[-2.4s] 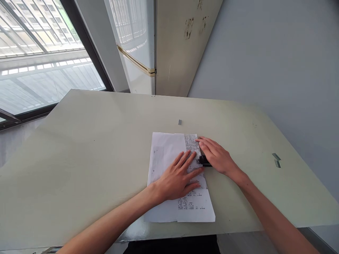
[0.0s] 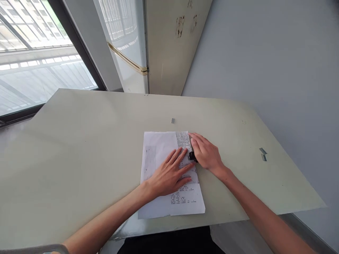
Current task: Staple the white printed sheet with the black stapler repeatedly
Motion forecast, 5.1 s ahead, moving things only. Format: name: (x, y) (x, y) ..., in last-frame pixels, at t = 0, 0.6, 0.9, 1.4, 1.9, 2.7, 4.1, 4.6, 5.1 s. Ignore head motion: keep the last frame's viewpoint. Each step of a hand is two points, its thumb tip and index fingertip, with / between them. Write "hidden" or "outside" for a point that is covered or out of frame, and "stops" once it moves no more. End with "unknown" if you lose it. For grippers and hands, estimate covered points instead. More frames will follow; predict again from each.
black stapler: (193, 156) (210, 157) (226, 161) (238, 159) (254, 157) (204, 144) (175, 139) (175, 141) (162, 154)
white printed sheet: (169, 173) (169, 173) (169, 173) (196, 167) (222, 152) (223, 148) stops
left hand: (191, 180)/(198, 163) (145, 184)/(152, 164) (146, 182)/(153, 163) (174, 174)/(181, 157) (209, 158)/(207, 145) (169, 135)/(172, 139) (135, 121)/(139, 128) (142, 123)/(150, 128) (138, 131)/(143, 128)
right hand: (194, 140)/(188, 135) (214, 161)/(213, 154) (230, 166)/(230, 159) (243, 164)/(241, 159) (258, 164)/(258, 159) (211, 148)/(210, 143) (189, 136)/(181, 132) (177, 145)/(178, 141) (168, 147)/(163, 156)

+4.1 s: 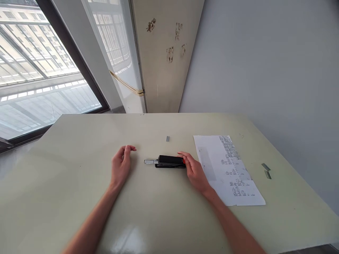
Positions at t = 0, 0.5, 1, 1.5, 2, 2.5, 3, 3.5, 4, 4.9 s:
black stapler: (171, 162) (171, 165) (156, 181) (172, 174) (175, 172) (171, 166) (169, 162) (150, 146) (151, 140) (151, 140)
short silver staple strip: hidden hidden hidden hidden hidden hidden hidden (137, 166) (145, 167) (270, 173)
left hand: (130, 146)/(135, 151) (137, 148)/(145, 152) (135, 155)/(138, 153) (137, 153)/(143, 152) (154, 171)/(158, 155) (154, 173)/(160, 155) (155, 168)/(157, 157) (135, 151)/(142, 158) (139, 154)/(154, 153) (143, 152)/(151, 150)
right hand: (185, 158)/(177, 154) (173, 170)/(174, 164) (161, 174)/(158, 182) (174, 176)/(176, 168) (177, 176)/(181, 166) (173, 170)/(176, 162) (170, 166)/(174, 158) (153, 150)/(154, 144) (144, 169)/(147, 168) (263, 169)/(265, 170)

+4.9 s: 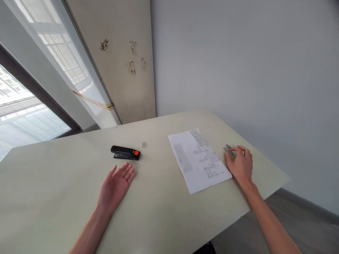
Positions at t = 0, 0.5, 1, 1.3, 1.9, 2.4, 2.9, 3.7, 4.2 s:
black stapler: (126, 153) (126, 153) (126, 153) (126, 153) (126, 153) (126, 153) (126, 153) (125, 151) (173, 167)
white printed sheet: (197, 158) (197, 158) (197, 158) (196, 159) (165, 194) (138, 209) (132, 212) stops
left hand: (118, 167)/(126, 163) (124, 167)/(125, 168) (126, 167)/(134, 163) (126, 164)/(132, 159) (140, 175)/(142, 170) (132, 205)/(132, 185) (120, 193)/(118, 181) (127, 153)/(123, 150) (171, 170)/(168, 165)
right hand: (226, 152)/(229, 152) (210, 178)/(209, 165) (209, 179)/(208, 166) (209, 179)/(208, 167) (195, 217)/(189, 197) (194, 204)/(189, 193) (182, 179)/(177, 179) (174, 161)/(172, 164) (183, 147)/(179, 151)

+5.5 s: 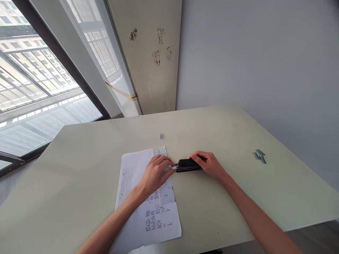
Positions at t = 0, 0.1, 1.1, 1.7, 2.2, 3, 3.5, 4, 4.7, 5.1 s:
short silver staple strip: (162, 136) (162, 136) (162, 136) (164, 137) (167, 152) (162, 162) (165, 167) (169, 167) (171, 168) hidden
left hand: (176, 169)/(175, 166) (174, 169)/(173, 166) (157, 145)/(157, 139) (164, 137)/(161, 140) (165, 152)/(166, 152) (161, 157)/(161, 162) (162, 166)/(163, 166) (169, 168)/(169, 166) (170, 168)/(170, 167) (167, 174)/(169, 173)

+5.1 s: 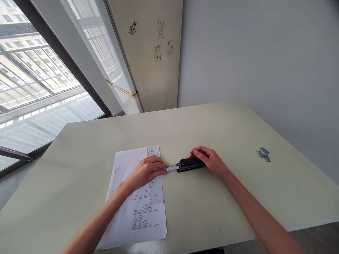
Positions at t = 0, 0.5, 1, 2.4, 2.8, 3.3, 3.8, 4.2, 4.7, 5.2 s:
black stapler: (191, 164) (193, 167) (191, 170) (193, 169) (191, 170) (184, 173) stops
white printed sheet: (136, 193) (136, 193) (136, 194) (159, 196) stops
left hand: (168, 172)/(170, 170) (187, 175)/(184, 165) (170, 161)/(167, 152) (155, 148)/(154, 148) (174, 205)/(178, 185) (181, 203)/(187, 182) (182, 200)/(188, 181) (183, 200)/(188, 181) unknown
right hand: (193, 151)/(191, 156) (198, 147)/(191, 156) (192, 152)/(191, 161) (191, 154)/(190, 162) (185, 154)/(184, 157) (175, 157)/(173, 154) stops

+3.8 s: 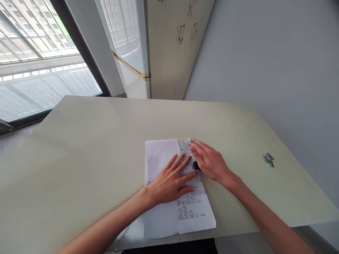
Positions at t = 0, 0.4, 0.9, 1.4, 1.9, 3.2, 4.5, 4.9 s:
black stapler: (198, 166) (197, 165) (200, 165) (196, 165) (196, 165) (201, 165) (206, 163) (206, 163)
right hand: (191, 148)/(186, 145) (190, 149)/(186, 145) (195, 147)/(187, 146) (191, 148)/(186, 146) (191, 149)/(187, 145) (208, 162)/(200, 156) (210, 165)/(206, 159) (210, 164)/(207, 159)

